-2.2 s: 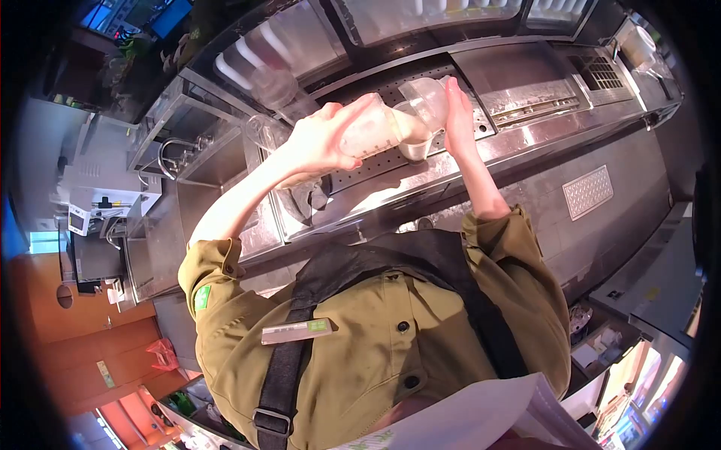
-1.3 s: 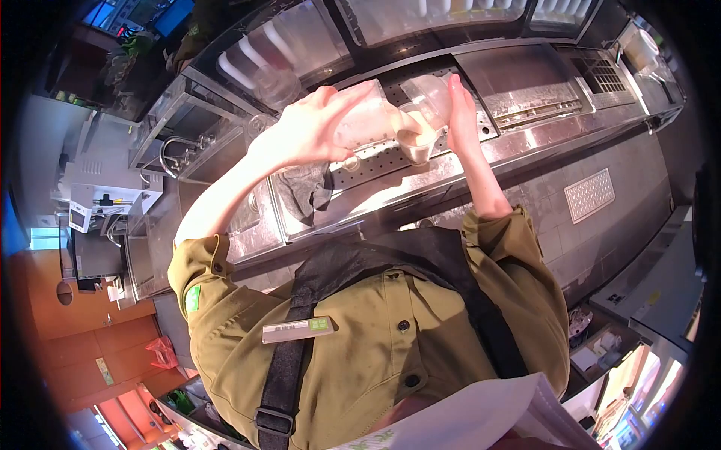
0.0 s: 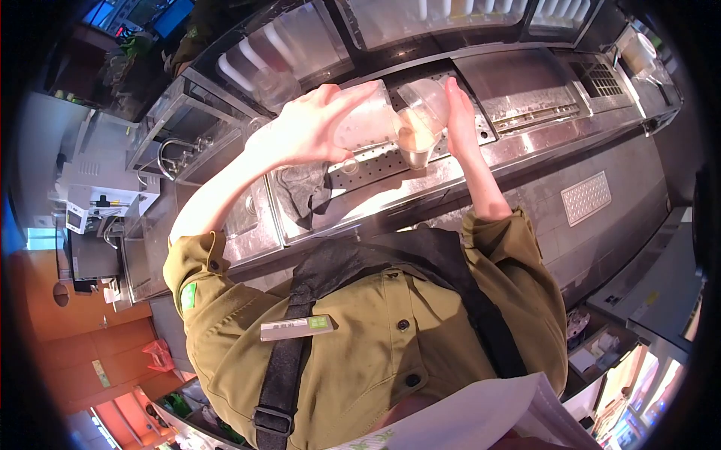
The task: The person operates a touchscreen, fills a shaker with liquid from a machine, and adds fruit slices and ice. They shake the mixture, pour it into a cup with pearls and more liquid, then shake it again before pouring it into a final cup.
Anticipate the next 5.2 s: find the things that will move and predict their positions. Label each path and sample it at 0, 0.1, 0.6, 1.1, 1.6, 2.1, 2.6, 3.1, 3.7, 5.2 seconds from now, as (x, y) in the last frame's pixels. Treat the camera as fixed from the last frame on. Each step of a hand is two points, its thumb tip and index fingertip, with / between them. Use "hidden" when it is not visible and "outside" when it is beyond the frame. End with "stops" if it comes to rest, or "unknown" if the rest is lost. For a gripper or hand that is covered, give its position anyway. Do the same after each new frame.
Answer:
clear plastic shaker body: (360, 117) (360, 116) (361, 114) (363, 113) (365, 111) (365, 110) (338, 106) stops
clear domed shaker lid: (426, 100) (426, 100) (427, 100) (427, 100) (430, 100) (428, 101) (436, 96) (442, 93) (438, 91) (203, 169)
tall cup of milk tea: (417, 139) (417, 139) (417, 139) (417, 139) (417, 139) (417, 139) (417, 139) (414, 134) (407, 138) (150, 232)
left hand: (344, 150)/(373, 83) (343, 152)/(372, 82) (341, 152)/(372, 82) (340, 150)/(373, 80) (343, 147)/(378, 79) (352, 148)/(356, 73) (358, 120)/(315, 101) (440, 164)/(382, 129) (431, 149)/(370, 135) (161, 229)/(138, 249)
right hand: (453, 80)/(438, 84) (453, 80)/(438, 84) (452, 79)/(438, 83) (452, 79)/(437, 82) (453, 79)/(439, 82) (452, 79)/(439, 82) (445, 67)/(435, 72) (436, 61)/(424, 62) (421, 60)/(406, 66) (165, 187)/(165, 174)

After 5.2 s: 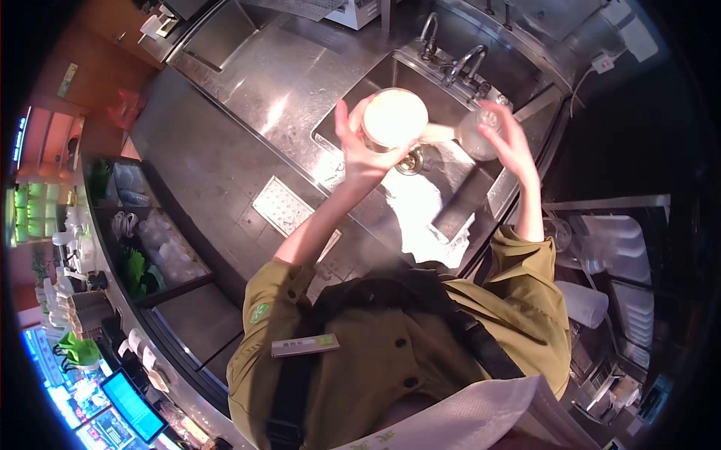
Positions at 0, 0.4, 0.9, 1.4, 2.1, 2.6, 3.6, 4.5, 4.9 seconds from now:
clear plastic shaker body: (578, 302) (578, 302) (578, 302) (578, 302) (578, 302) (578, 302) (578, 303) (399, 138) (394, 138)
clear domed shaker lid: (479, 134) (471, 112) (421, 134) (416, 148) (420, 143) (410, 126) (557, 236) stops
tall cup of milk tea: (392, 121) (356, 90) (317, 85) (296, 63) (305, 49) (325, 48) (374, 66) (312, 61) (308, 63)
left hand: (410, 145)/(335, 103) (368, 110)/(285, 81) (320, 99)/(238, 68) (291, 78)/(234, 38) (301, 62)/(254, 21) (320, 59)/(275, 13) (370, 75)/(318, 20) (314, 79)/(250, 36) (312, 81)/(251, 42)
right hand: (480, 126)/(486, 105) (462, 115)/(471, 97) (438, 123)/(425, 125) (437, 152)/(425, 134) (426, 144)/(420, 131) (430, 129)/(420, 119) (584, 301)/(595, 319) (394, 149)/(404, 147) (430, 130)/(438, 122)

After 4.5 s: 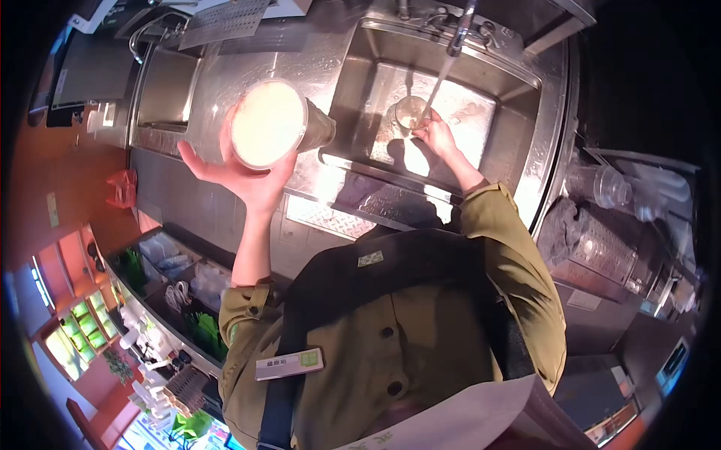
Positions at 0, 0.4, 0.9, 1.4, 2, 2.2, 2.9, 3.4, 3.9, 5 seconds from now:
tall cup of milk tea: (278, 125) (273, 122) (283, 118) (308, 111) (291, 129) (283, 129) (317, 119) (311, 114) (310, 112) (305, 100)
small clear shaker cap: hidden hidden hidden (588, 250) (420, 89) (427, 92) (629, 196) hidden hidden hidden
curved chrome faucet spout: (464, 22) (464, 22) (444, 23) (462, 15) stops
left hand: (295, 145)/(179, 145) (292, 139)/(187, 139) (293, 134)/(191, 133) (307, 125)/(203, 114) (305, 151)/(180, 144) (293, 148)/(176, 145) (315, 135)/(205, 118) (323, 143)/(199, 122) (329, 138)/(207, 116) (310, 125)/(169, 114)
right hand: (412, 133)/(421, 126) (447, 104)/(452, 90) (449, 11)/(453, 21) (589, 242)/(598, 255) (414, 96)/(431, 81) (414, 92)/(440, 83) (624, 186)/(640, 187) (437, 67)/(426, 63) (376, 83)/(327, 62) (378, 58)/(370, 51)

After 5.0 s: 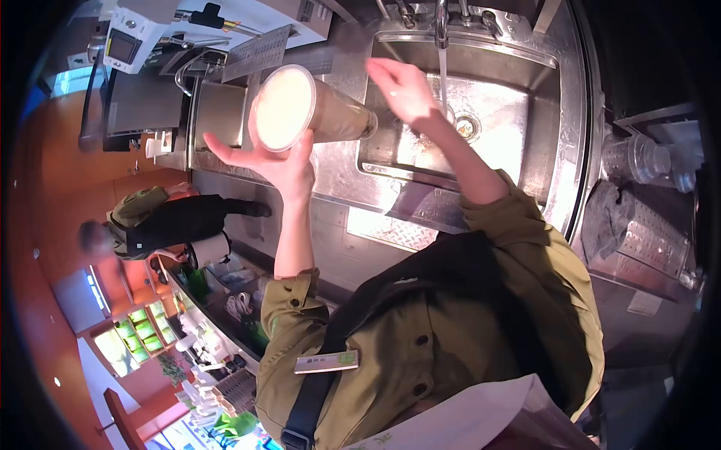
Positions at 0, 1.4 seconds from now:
tall cup of milk tea: (304, 110) (250, 228)
left hand: (309, 128)/(207, 131) (271, 231)/(204, 268)
right hand: (369, 67)/(368, 62) (482, 37)/(500, 31)

